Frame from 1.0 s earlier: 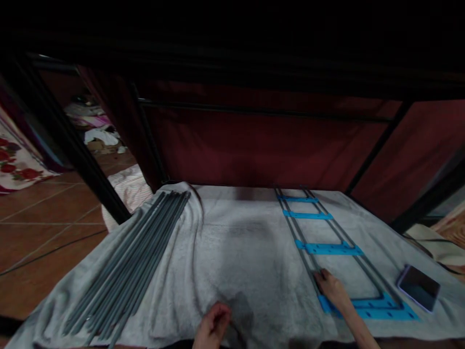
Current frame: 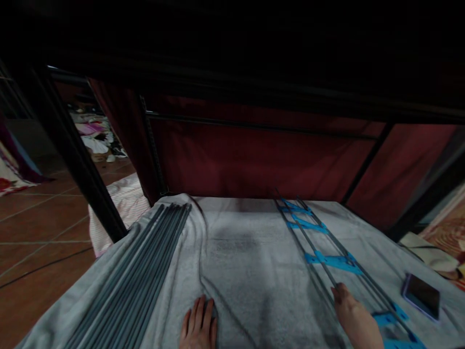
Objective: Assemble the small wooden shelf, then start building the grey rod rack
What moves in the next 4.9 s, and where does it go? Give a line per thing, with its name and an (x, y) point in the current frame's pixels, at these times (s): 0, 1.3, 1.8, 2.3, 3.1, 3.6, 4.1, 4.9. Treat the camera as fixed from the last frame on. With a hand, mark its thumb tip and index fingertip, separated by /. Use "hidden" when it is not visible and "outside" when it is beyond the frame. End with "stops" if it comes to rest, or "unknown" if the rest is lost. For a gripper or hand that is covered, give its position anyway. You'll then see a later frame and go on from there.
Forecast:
grey rack side frame with blue crossbars: (334, 261) (262, 274) (255, 279) (241, 273) (224, 275) stops
left hand: (209, 323)/(213, 303) (209, 323)/(213, 304) (230, 313)/(225, 298) (208, 292)/(208, 280) (189, 290)/(190, 281) (186, 292)/(187, 283) (183, 311)/(182, 300) (181, 304)/(179, 297)
right hand: (336, 295)/(336, 290) (248, 327)/(246, 312) (304, 311)/(301, 300) (284, 318)/(283, 312) (279, 323)/(275, 307) (279, 326)/(275, 305) (279, 328)/(275, 304) (305, 315)/(305, 298)

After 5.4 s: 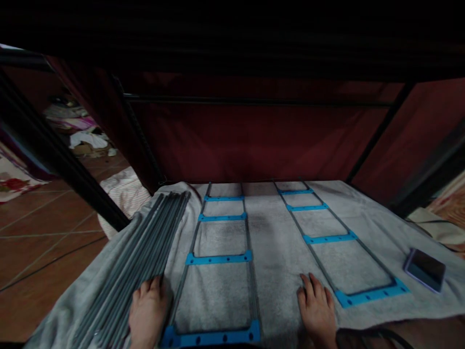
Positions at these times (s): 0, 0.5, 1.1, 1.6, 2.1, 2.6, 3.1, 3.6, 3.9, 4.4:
grey metal rod: hidden (170, 247) (229, 242) (278, 275) (311, 253) (317, 201) (296, 165) (283, 154) (276, 150) (258, 147)
left hand: (163, 286)/(160, 278) (165, 282)/(160, 282) (202, 292)/(204, 286) (218, 290)/(222, 286) (194, 263)/(190, 257) (192, 270)/(192, 257) (191, 271)/(191, 259) stops
right hand: (302, 295)/(300, 283) (304, 299)/(298, 284) (298, 289)/(296, 278) (277, 262)/(277, 261) (305, 244)/(306, 243) (295, 200)/(295, 212) (262, 184)/(264, 195) (252, 183)/(257, 192) (248, 182)/(252, 191) (239, 179)/(244, 187)

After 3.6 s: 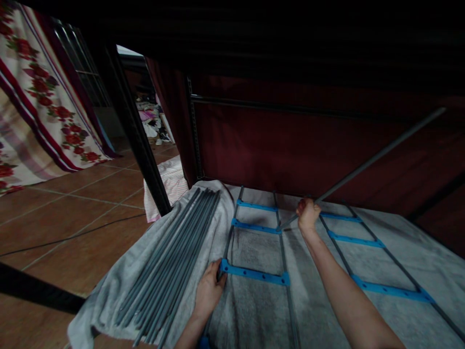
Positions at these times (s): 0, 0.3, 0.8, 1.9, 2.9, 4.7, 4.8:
grey rack side frame with blue crossbars: (255, 273) (255, 274) (255, 274) (256, 273) (257, 285) (262, 307) (262, 307)
grey metal rod: (356, 174) (345, 167) (319, 160) (318, 161) (292, 158) (225, 151) (225, 151)
left hand: (222, 274)/(223, 261) (221, 275)/(223, 260) (219, 276)/(221, 260) (219, 275)/(222, 261) (225, 285)/(222, 262) (297, 240)/(294, 247) (298, 241)/(295, 248)
right hand: (305, 198)/(309, 209) (300, 196)/(303, 206) (289, 190)/(292, 200) (290, 191)/(290, 201) (289, 260)/(290, 263) (303, 280)/(297, 287) (303, 281)/(297, 288)

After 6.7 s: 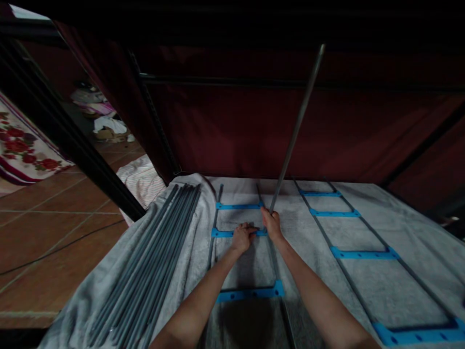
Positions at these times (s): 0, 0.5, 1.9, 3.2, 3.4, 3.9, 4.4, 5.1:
grey rack side frame with blue crossbars: (246, 286) (246, 291) (240, 301) (243, 302) (243, 297) (246, 297) (246, 285) (251, 294)
grey metal rod: (294, 139) (302, 134) (325, 154) (329, 167) (325, 170) (305, 137) (292, 135) (303, 137)
left hand: (254, 235)/(257, 231) (255, 235)/(258, 230) (210, 286)/(210, 287) (209, 285)/(213, 284) (209, 281)/(214, 278) (203, 330)/(209, 321) (205, 302)/(208, 301) outside
right hand: (262, 208)/(266, 220) (262, 209)/(266, 220) (265, 266)/(261, 253) (205, 227)/(210, 230) (210, 222)/(212, 227) (280, 276)/(278, 269) (294, 324)/(285, 324) (215, 263)/(215, 267)

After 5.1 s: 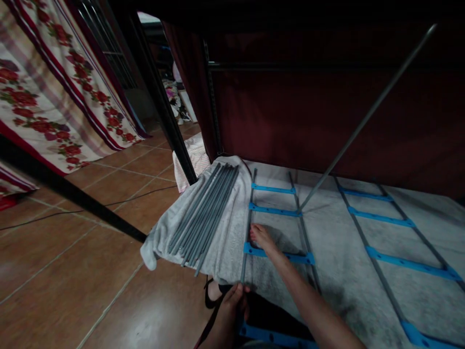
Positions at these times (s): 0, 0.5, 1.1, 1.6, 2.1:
grey rack side frame with blue crossbars: (280, 255) (278, 255) (275, 247) (268, 231) (262, 220)
grey metal rod: (363, 122) (370, 135) (402, 125) (384, 134) (392, 207)
left hand: (242, 283)/(248, 291) (242, 276)/(246, 284) (238, 266)/(243, 273) (236, 250)/(238, 253) (234, 238)/(234, 241)
right hand: (251, 225)/(250, 229) (247, 223)/(246, 229) (252, 219)/(251, 221) (308, 272)/(302, 268) (275, 268)/(269, 263)

